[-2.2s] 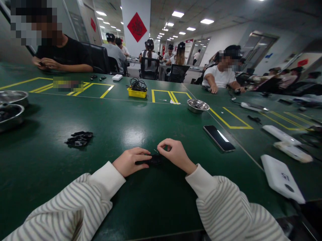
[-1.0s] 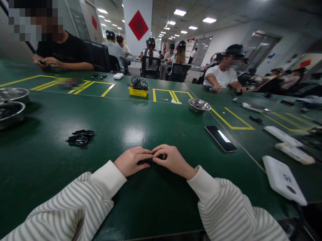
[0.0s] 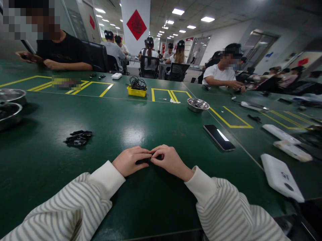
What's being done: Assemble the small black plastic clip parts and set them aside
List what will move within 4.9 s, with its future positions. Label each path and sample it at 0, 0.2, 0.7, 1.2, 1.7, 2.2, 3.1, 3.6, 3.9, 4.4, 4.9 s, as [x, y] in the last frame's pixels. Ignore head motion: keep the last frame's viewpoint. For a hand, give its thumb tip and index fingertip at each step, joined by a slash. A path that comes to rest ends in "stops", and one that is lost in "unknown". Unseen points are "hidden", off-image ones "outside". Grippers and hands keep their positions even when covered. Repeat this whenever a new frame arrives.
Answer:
black plastic clip: [150, 159] [150, 159] [151, 158] [150, 158] [151, 158] [150, 158] [149, 156] [151, 153] [168, 149] [191, 141] [200, 133]
left hand: [148, 164]/[153, 157] [148, 164]/[153, 157] [148, 164]/[153, 157] [147, 164]/[152, 157] [147, 163]/[152, 157] [147, 163]/[151, 156] [146, 159]/[149, 153] [148, 158]/[152, 152] [165, 152]/[168, 147] [181, 146]/[186, 137] [105, 129]/[90, 125]
right hand: [152, 160]/[151, 161] [155, 154]/[154, 156] [163, 150]/[162, 151] [158, 155]/[156, 157] [155, 158]/[154, 161] [153, 160]/[152, 159] [153, 159]/[150, 156] [155, 158]/[152, 155] [172, 152]/[168, 149] [190, 144]/[191, 141] [200, 136]/[202, 131]

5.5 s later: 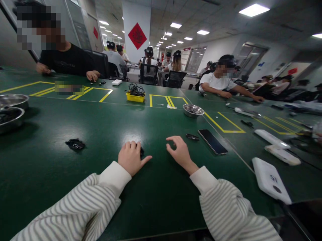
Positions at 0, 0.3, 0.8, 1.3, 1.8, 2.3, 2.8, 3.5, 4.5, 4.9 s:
black plastic clip: [140, 151] [150, 159] [145, 152] [147, 149] [143, 151] [145, 166] stops
small metal pin: hidden hidden hidden hidden [151, 158] [159, 159] [161, 152] hidden hidden hidden
left hand: [151, 156]/[139, 143] [153, 166]/[149, 151] [143, 156]/[145, 145] [148, 152]/[151, 142] [143, 153]/[144, 146] [143, 169]/[150, 159] [146, 171]/[151, 159] [145, 169]/[151, 160] [145, 169]/[152, 161] [146, 169]/[152, 163]
right hand: [169, 145]/[167, 141] [153, 160]/[153, 151] [153, 158]/[152, 148] [150, 157]/[150, 152] [153, 159]/[154, 153] [162, 161]/[161, 162] [162, 153]/[161, 154] [151, 163]/[149, 163] [149, 164]/[148, 165] [148, 165]/[148, 165]

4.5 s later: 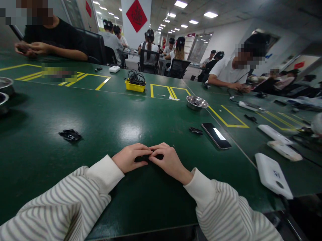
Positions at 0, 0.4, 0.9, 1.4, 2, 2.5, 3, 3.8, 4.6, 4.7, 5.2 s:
black plastic clip: [147, 158] [148, 157] [149, 157] [149, 157] [151, 156] [150, 157] [151, 155] [151, 156] [151, 155] [151, 155] [153, 153]
right hand: [150, 158]/[149, 158] [150, 158]/[149, 159] [166, 150]/[168, 147] [170, 152]/[169, 153] [154, 157]/[153, 157] [153, 158]/[152, 158] [167, 145]/[167, 146] [168, 151]/[167, 152] [155, 156]/[154, 156] [155, 155]/[154, 156] [157, 157]/[154, 153]

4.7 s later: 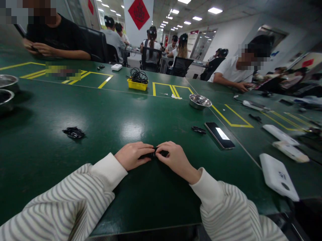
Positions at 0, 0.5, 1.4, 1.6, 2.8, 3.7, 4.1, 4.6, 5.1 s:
black plastic clip: [154, 154] [155, 152] [195, 141] [202, 136] stops
black plastic clip: [74, 133] [74, 133] [74, 133] [74, 133] [150, 143] [155, 138] [148, 147] [148, 152] [148, 154]
small metal pin: hidden hidden hidden hidden hidden [157, 146] [157, 145] [170, 146] hidden
left hand: [150, 159]/[155, 152] [152, 155]/[156, 150] [174, 151]/[179, 137] [131, 138]/[133, 128] [144, 146]/[144, 127] [155, 139]/[159, 131] [147, 149]/[149, 142] [147, 156]/[152, 146] [149, 159]/[154, 148]
right hand: [158, 154]/[156, 154] [159, 156]/[157, 152] [194, 144]/[197, 140] [201, 140]/[204, 138] [153, 148]/[154, 140] [162, 142]/[158, 138] [161, 144]/[160, 144] [172, 142]/[173, 143] [154, 154]/[153, 155]

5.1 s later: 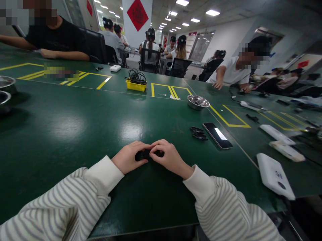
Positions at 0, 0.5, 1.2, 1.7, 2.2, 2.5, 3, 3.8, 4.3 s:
left hand: [147, 159]/[153, 148] [147, 160]/[153, 150] [147, 160]/[153, 150] [148, 159]/[154, 150] [148, 161]/[153, 151] [148, 161]/[152, 152] [146, 162]/[152, 152] [147, 161]/[152, 154] [147, 161]/[153, 156]
right hand: [153, 155]/[151, 156] [151, 154]/[150, 155] [151, 155]/[149, 155] [153, 154]/[151, 154] [152, 156]/[151, 156] [151, 157]/[150, 158] [150, 158]/[150, 158] [156, 146]/[156, 146] [164, 150]/[163, 151]

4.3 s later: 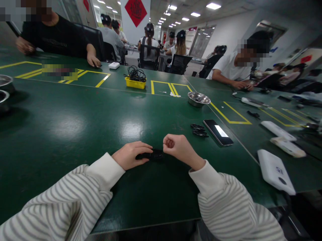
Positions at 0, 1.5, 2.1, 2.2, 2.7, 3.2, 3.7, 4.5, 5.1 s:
black plastic clip: [152, 155] [151, 153] [151, 152] [151, 152] [152, 151] [152, 151] [153, 150] [207, 147] [207, 142]
left hand: [147, 158]/[153, 154] [147, 156]/[152, 150] [147, 156]/[152, 151] [146, 156]/[152, 151] [147, 157]/[152, 151] [147, 156]/[151, 150] [149, 155]/[153, 149] [203, 149]/[202, 143] [203, 149]/[202, 146]
right hand: [164, 147]/[164, 148] [170, 139]/[171, 140] [170, 146]/[169, 147] [164, 147]/[163, 148] [155, 152]/[155, 154] [156, 152]/[153, 152] [158, 154]/[155, 151] [205, 149]/[203, 144] [208, 146]/[208, 143]

